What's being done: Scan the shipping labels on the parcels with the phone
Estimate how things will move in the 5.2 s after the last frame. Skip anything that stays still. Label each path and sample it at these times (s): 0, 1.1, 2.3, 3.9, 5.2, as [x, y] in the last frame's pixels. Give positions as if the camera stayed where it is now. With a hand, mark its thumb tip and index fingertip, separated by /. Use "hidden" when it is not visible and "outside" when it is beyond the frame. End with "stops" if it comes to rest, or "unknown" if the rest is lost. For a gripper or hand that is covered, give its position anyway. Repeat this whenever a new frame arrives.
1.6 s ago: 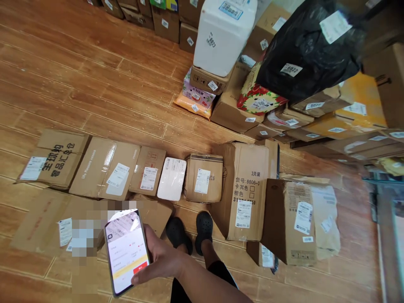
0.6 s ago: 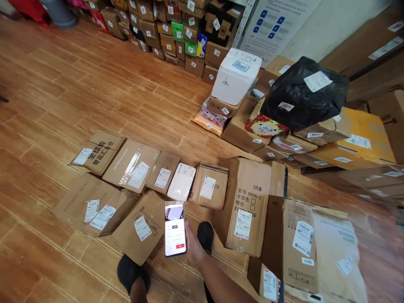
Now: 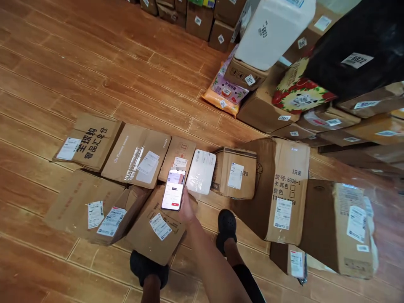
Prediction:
smartphone with lit screen: [174, 189] [172, 186] [175, 187] [108, 281] [126, 192]
left hand: [162, 251]/[162, 248] [163, 254]/[159, 251] [162, 255]/[160, 251] [155, 260]/[151, 250] [124, 246]/[125, 236]
right hand: [185, 185]/[174, 182] [169, 196]/[174, 179] [168, 205]/[177, 185] outside/[122, 253] [136, 189]/[131, 185]

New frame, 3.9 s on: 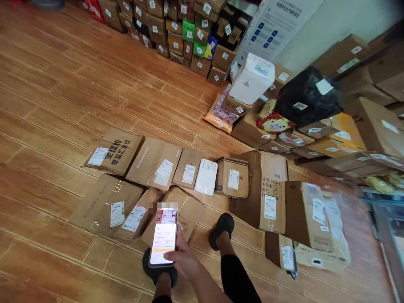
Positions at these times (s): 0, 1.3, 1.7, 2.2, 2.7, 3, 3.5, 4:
smartphone with lit screen: [163, 237] [154, 189] [153, 181] [153, 178] stops
left hand: [171, 252]/[166, 245] [142, 243]/[141, 234] [141, 241]/[141, 238] [141, 242]/[141, 240] [143, 242]/[141, 243] [143, 240]/[142, 232] [142, 237]/[141, 226] [144, 235]/[141, 224]
right hand: [164, 260]/[167, 223] [163, 186]/[156, 184] [162, 178]/[156, 178] [150, 182]/[156, 176] [145, 188]/[156, 176] stops

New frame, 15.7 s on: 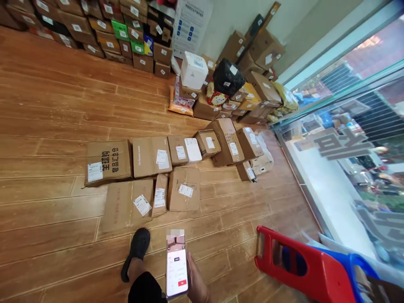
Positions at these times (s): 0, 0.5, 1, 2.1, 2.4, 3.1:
smartphone with lit screen: hidden outside [229, 233] [199, 203] [199, 203] [202, 208]

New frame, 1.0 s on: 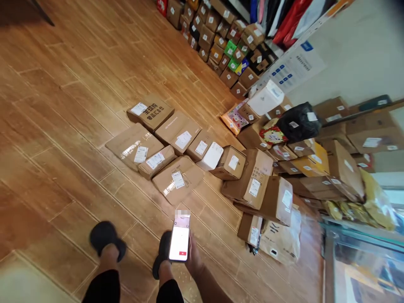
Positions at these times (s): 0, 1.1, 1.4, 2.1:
smartphone with lit screen: [180, 236] [179, 193] stops
left hand: [128, 265]/[121, 255] [146, 235]/[140, 231] [144, 232]/[137, 232] [147, 233]/[141, 231]
right hand: [189, 230]/[177, 231] [185, 188]/[180, 189] [185, 188]/[179, 188] [179, 199]/[179, 190]

